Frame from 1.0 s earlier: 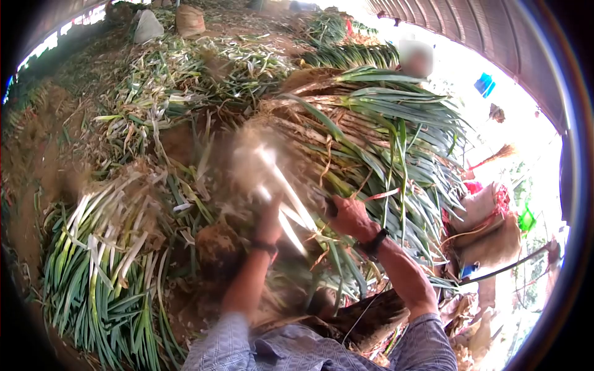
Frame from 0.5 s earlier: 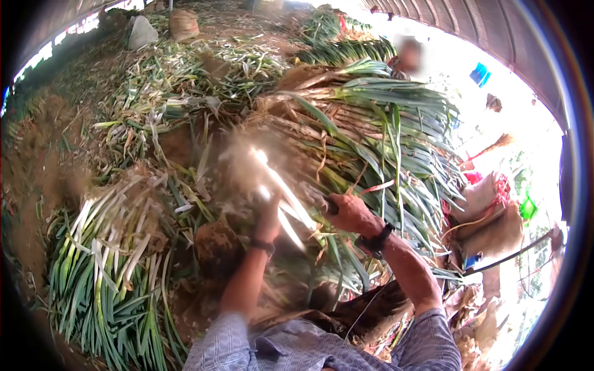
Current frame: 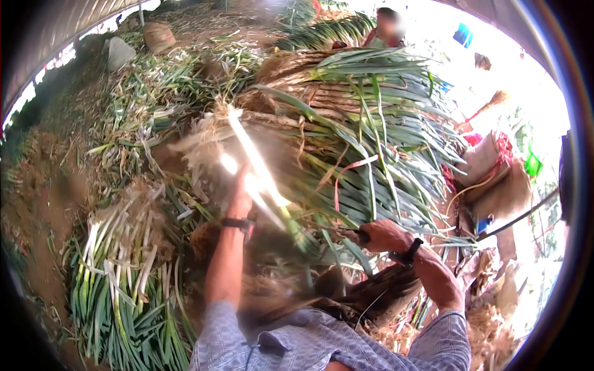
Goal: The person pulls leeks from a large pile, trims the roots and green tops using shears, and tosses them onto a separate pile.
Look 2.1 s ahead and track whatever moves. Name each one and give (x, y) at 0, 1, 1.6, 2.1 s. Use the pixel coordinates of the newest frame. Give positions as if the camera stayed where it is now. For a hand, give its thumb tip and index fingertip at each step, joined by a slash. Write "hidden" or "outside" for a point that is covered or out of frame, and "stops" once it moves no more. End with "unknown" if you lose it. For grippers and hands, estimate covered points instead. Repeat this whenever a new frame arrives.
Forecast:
small bunch of white-stemmed leeks: (274, 199) (266, 213) (259, 219) (259, 216)
dark-handled metal trimming tool: (354, 236) (299, 205) (266, 201) (266, 199)
left hand: (247, 160)/(251, 159) (233, 177)/(246, 171) (241, 181)/(258, 182) (247, 187)/(260, 185)
right hand: (362, 240)/(367, 239) (292, 216)/(294, 212) (260, 208)/(270, 201) (261, 207)/(268, 195)

